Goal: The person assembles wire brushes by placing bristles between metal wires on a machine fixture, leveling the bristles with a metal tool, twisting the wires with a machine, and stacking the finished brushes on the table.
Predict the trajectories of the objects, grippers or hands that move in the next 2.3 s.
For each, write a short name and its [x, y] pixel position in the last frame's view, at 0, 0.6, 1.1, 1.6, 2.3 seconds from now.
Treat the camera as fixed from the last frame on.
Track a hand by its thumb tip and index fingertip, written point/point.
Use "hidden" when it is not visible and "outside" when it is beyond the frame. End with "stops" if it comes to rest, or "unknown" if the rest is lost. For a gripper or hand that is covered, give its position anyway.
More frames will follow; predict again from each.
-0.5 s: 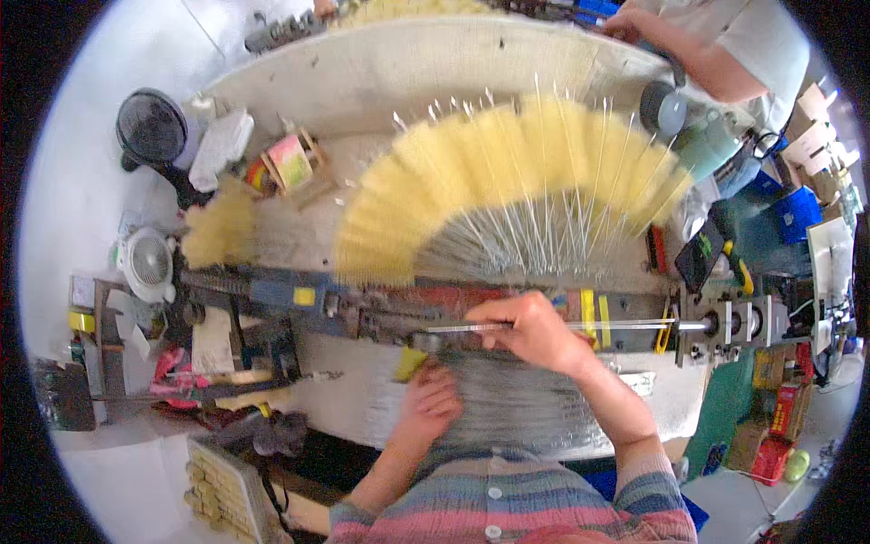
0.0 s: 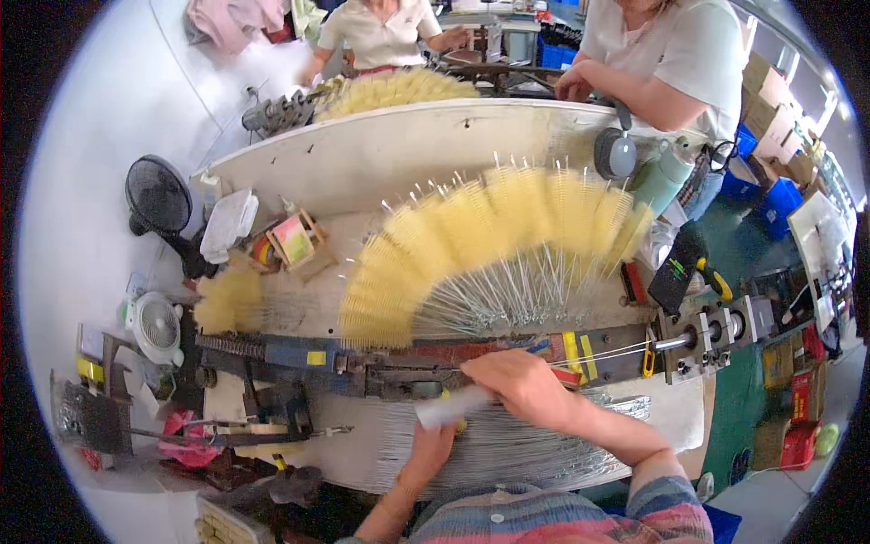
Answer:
flat metal leveling tool: [454, 405] [544, 371] [543, 372] [562, 354] [537, 377]
wooden bristle tray with red and black lining: [560, 375] [560, 375] [541, 376] [529, 327] [470, 303]
yellow clamp lever handle: [458, 424] [445, 412] stops
small bundle of yellow bristles: hidden hidden hidden [326, 438] [491, 371]
left hand: [454, 427]/[442, 407] [273, 451]/[245, 456] [262, 494]/[258, 490] [324, 440]/[339, 450] [496, 380]/[513, 384]
right hand: [489, 389]/[470, 371] [566, 379]/[565, 361] [571, 387]/[568, 365] [596, 364]/[591, 339] [571, 361]/[555, 344]

